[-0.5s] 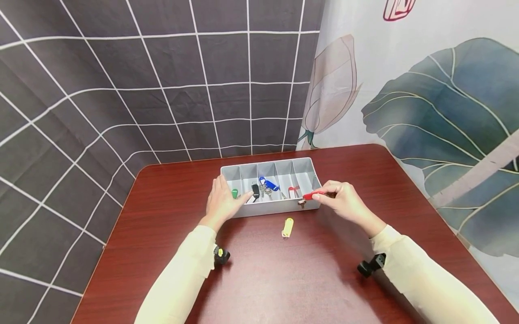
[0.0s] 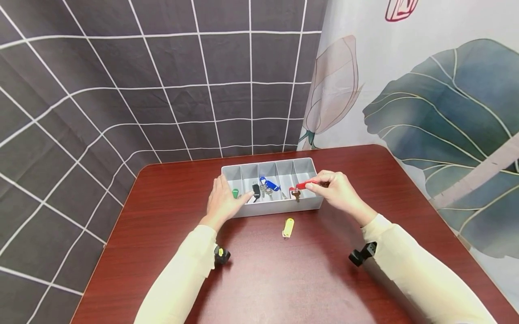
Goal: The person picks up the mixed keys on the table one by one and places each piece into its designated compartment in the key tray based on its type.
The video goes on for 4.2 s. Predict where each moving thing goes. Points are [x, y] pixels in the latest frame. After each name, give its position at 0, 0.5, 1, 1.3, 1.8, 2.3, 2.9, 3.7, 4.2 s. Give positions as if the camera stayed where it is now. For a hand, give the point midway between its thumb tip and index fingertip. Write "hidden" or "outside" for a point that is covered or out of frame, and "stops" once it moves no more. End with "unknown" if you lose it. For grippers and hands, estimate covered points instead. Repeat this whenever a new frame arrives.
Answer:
keys with red tag: [301, 187] [296, 180] [294, 180] [293, 183] [292, 186] [293, 191] [285, 194] stops
right hand: [310, 187] [304, 178] [302, 178] [301, 181] [299, 183] [298, 183] [301, 187] [304, 218] [297, 226]

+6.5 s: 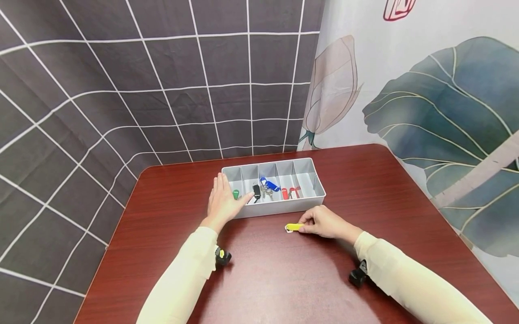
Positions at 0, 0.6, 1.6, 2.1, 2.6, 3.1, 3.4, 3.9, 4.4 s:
keys with yellow tag: [294, 228] [295, 223] [305, 201] [314, 184] [319, 179] [318, 181] [315, 182] [310, 184] [309, 184]
right hand: [303, 232] [304, 224] [317, 202] [327, 186] [332, 179] [330, 181] [326, 182] [320, 182] [318, 181]

